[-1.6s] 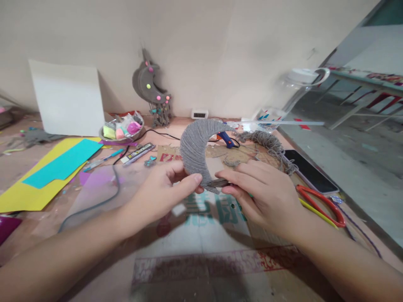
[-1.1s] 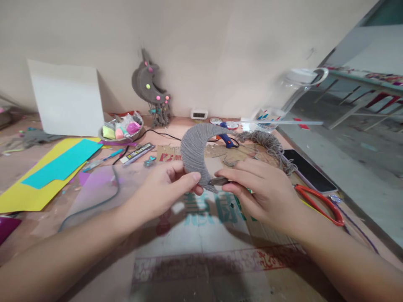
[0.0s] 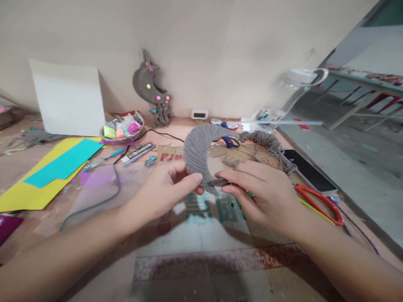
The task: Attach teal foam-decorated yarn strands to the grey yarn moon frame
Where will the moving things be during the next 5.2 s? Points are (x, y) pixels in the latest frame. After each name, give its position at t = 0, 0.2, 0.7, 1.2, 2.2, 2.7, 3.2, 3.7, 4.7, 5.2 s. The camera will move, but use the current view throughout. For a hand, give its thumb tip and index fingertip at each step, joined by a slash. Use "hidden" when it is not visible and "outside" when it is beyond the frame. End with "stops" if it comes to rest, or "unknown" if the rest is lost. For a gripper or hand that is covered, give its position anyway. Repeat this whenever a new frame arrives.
grey yarn-wrapped crescent moon frame: (196, 149) (196, 149) (195, 152) (196, 150) (197, 152) (219, 161) (213, 185) (224, 189) (216, 168) (210, 168)
small thread snips: (221, 183) (221, 184) (221, 183) (224, 181) (223, 184) (265, 166) (232, 170) (237, 162) (239, 163) (236, 165)
left hand: (203, 175)/(206, 180) (204, 175)/(207, 180) (203, 174)/(205, 182) (204, 174)/(205, 180) (205, 177)/(209, 182) (201, 191)/(198, 198) (190, 152)/(185, 166) (199, 179)/(203, 168) (204, 164)/(208, 177) (208, 182)/(207, 186)
right hand: (224, 187)/(217, 178) (223, 188)/(217, 177) (225, 187)/(219, 177) (225, 185)/(220, 176) (225, 186)/(219, 178) (240, 165)/(239, 147) (216, 175)/(227, 191) (223, 164)/(230, 185) (220, 164)/(224, 171) (222, 164)/(220, 187)

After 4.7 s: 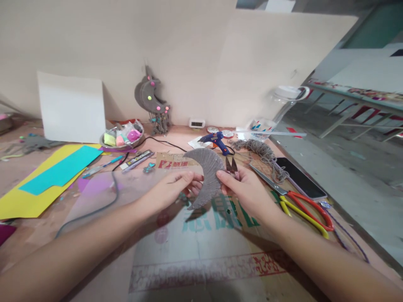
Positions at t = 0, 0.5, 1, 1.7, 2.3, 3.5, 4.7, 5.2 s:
grey yarn-wrapped crescent moon frame: (212, 174) (206, 175) (207, 176) (200, 184) (200, 175) (194, 159) (190, 154) (187, 151)
small thread snips: (233, 170) (230, 172) (231, 169) (224, 185) (236, 176) (230, 186) (216, 194) (220, 192)
left hand: (201, 171)/(205, 184) (204, 188)/(204, 193) (204, 184)/(201, 196) (208, 210)/(221, 199) (206, 186)/(215, 188) (205, 186)/(212, 190) (198, 185)/(205, 183) (196, 183)/(203, 181)
right hand: (215, 171)/(220, 177) (217, 171)/(216, 194) (216, 170)/(218, 189) (206, 192)/(209, 187) (218, 175)/(217, 184) (209, 194)/(205, 201) (223, 195)/(209, 184) (223, 197)/(211, 183)

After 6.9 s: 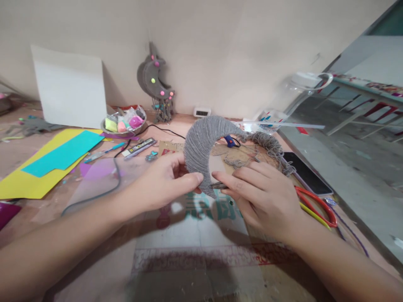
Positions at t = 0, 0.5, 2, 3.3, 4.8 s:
left hand: (204, 176)/(212, 176) (201, 171)/(207, 169) (204, 173)/(210, 171) (203, 176)/(208, 179) (202, 176)/(206, 177)

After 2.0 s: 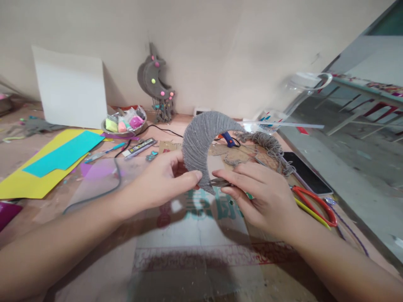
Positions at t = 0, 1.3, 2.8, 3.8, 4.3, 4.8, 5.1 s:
grey yarn-wrapped crescent moon frame: (196, 140) (198, 145) (198, 146) (197, 147) (197, 147) (198, 148) (200, 149)
small thread snips: (222, 183) (219, 186) (217, 185) (216, 185) (220, 185) (216, 186) (214, 187)
left hand: (204, 172)/(210, 171) (203, 176)/(208, 178) (202, 176)/(206, 177) (203, 176)/(207, 177) (203, 174)/(205, 178) (203, 176)/(211, 175) (203, 178)/(212, 177)

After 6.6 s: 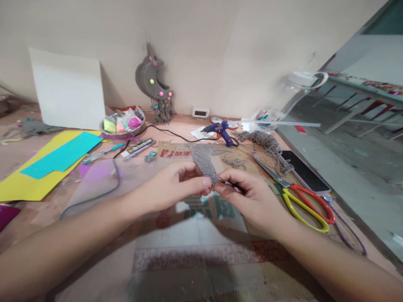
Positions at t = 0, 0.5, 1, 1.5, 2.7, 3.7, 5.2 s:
grey yarn-wrapped crescent moon frame: (201, 156) (202, 148) (203, 143) (203, 140) (204, 143) stops
small thread snips: (233, 186) (234, 187) (235, 179) (226, 182) (224, 181) stops
left hand: (213, 182)/(213, 186) (208, 169)/(204, 177) (207, 169)/(203, 177) (204, 168)/(202, 174) (204, 169)/(199, 176) (206, 170)/(198, 176) (208, 173)/(199, 181)
right hand: (214, 186)/(216, 194) (215, 186)/(215, 192) (225, 185)/(217, 175) (224, 184)/(217, 175) stops

